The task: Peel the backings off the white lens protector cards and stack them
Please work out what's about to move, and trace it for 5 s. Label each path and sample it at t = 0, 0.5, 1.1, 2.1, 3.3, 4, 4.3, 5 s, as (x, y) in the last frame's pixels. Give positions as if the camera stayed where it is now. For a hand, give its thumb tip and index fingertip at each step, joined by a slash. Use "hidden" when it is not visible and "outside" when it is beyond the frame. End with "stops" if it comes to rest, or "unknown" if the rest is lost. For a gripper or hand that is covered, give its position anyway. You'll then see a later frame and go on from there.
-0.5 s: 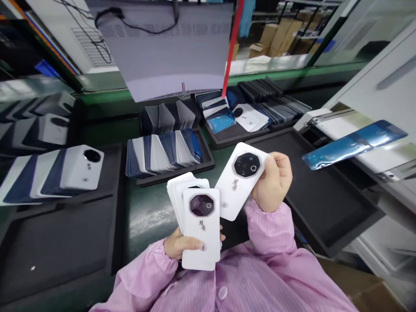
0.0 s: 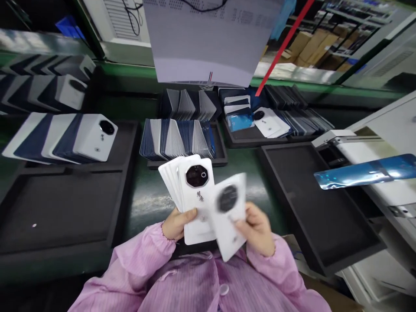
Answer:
stack of white phone back covers: (185, 195) (171, 187) (170, 185) (167, 183) (169, 187) (160, 174) (158, 174) (165, 186)
white phone back cover: (229, 217) (206, 228) (198, 233) (192, 228) (195, 227) (187, 206) (188, 203) (239, 188)
left hand: (199, 211)/(207, 199) (183, 211)/(197, 200) (190, 217)/(201, 197) (190, 214)/(201, 197) (195, 233)/(204, 214) (187, 205)/(197, 186) (187, 203)/(194, 181) (186, 202)/(185, 181)
right hand: (238, 214)/(239, 208) (213, 227)/(217, 221) (203, 240)/(212, 201) (200, 244)/(207, 203) (203, 243)/(208, 205) (217, 219)/(199, 218) (209, 227)/(195, 230) (230, 217)/(227, 217)

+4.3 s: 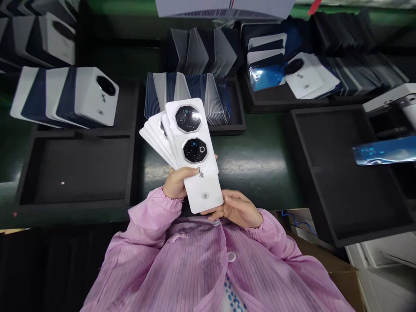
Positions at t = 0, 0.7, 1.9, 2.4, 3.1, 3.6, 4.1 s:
stack of white phone back covers: (166, 139) (175, 152) (169, 143) (170, 142) (172, 142) (176, 142) (188, 157)
white phone back cover: (200, 172) (257, 159) (339, 155) stops
white phone back cover: hidden (196, 150) (200, 178) (200, 182) (203, 183) (204, 184) (227, 169)
left hand: (200, 171)/(208, 149) (199, 170)/(197, 148) (197, 177)/(205, 156) (200, 185)/(212, 166) (204, 183)/(214, 166) (205, 184)/(214, 165) (208, 176)/(211, 156)
right hand: (223, 196)/(208, 198) (248, 188)/(243, 188) (213, 197)/(226, 207) (213, 202)/(224, 210) (212, 203)/(220, 211) (213, 203)/(219, 208) (242, 189)/(239, 190)

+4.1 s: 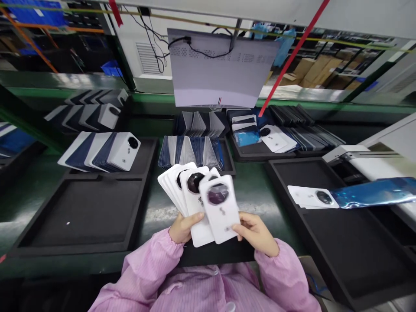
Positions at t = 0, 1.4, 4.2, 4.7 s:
stack of white phone back covers: (188, 198) (195, 202) (212, 212) (199, 186)
white phone back cover: (221, 209) (247, 217) (319, 200) (319, 200)
left hand: (205, 214)/(207, 197) (207, 216)/(207, 195) (208, 232)/(224, 225) (209, 211)/(204, 191)
right hand: (234, 228)/(232, 230) (263, 251)/(250, 236) (214, 210)/(210, 195) (207, 209)/(215, 181)

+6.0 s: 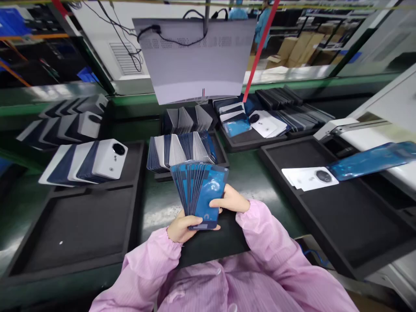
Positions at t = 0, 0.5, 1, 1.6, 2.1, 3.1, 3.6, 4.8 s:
stack of white phone back covers: (200, 194) (182, 185) (190, 188) (187, 189) (186, 188) (187, 186) (186, 186) (191, 184)
left hand: (203, 219)/(209, 195) (194, 202)/(193, 185) (198, 209)/(199, 191) (198, 207)/(197, 190) (196, 205)/(195, 189) (194, 203)/(189, 189) (195, 205)/(191, 190) (192, 200)/(191, 186)
right hand: (207, 203)/(206, 195) (225, 181)/(228, 183) (210, 188)/(211, 188) (208, 191)/(209, 189) (209, 192)/(205, 185) (224, 181)/(220, 176) (219, 185)/(216, 177) (218, 184)/(216, 172)

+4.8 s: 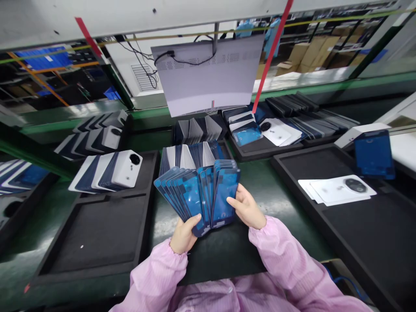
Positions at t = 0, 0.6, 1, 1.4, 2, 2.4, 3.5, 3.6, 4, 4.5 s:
stack of white phone back covers: (200, 196) (203, 195) (199, 200) (201, 195) (200, 197) (202, 196) (205, 197) (204, 199) (205, 200) (211, 202)
left hand: (202, 213)/(200, 198) (201, 211)/(198, 197) (203, 210)/(200, 197) (202, 210)/(200, 197) (200, 208)/(197, 195) (198, 207)/(195, 194) (196, 206)/(195, 194) (190, 203)/(198, 195) (194, 202)/(200, 195) (195, 205)/(201, 202)
right hand: (228, 197)/(226, 183) (229, 196)/(228, 183) (222, 204)/(221, 187) (228, 198)/(226, 185) (226, 200)/(225, 184) (228, 199)/(227, 183) (227, 201)/(227, 180) (224, 203)/(224, 181) stops

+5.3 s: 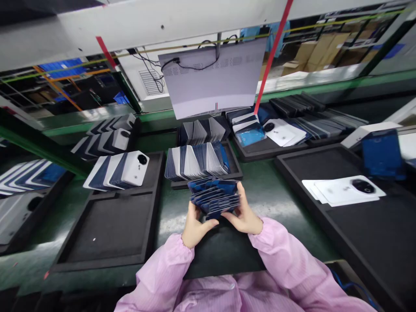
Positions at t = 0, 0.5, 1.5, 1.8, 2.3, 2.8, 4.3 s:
stack of white phone back covers: (214, 197) (219, 212) (220, 207) (212, 196) (195, 214) (222, 221) (213, 216)
left hand: (218, 220)/(204, 196) (229, 236)/(198, 190) (228, 228)/(210, 200) (225, 215)/(203, 194) (185, 213)/(206, 201) (221, 213)/(217, 201) (210, 206)/(202, 194)
right hand: (222, 214)/(232, 181) (220, 238)/(229, 188) (214, 228)/(217, 202) (213, 216)/(216, 206) (216, 209)/(216, 186) (217, 203)/(223, 186) (220, 200)/(218, 200)

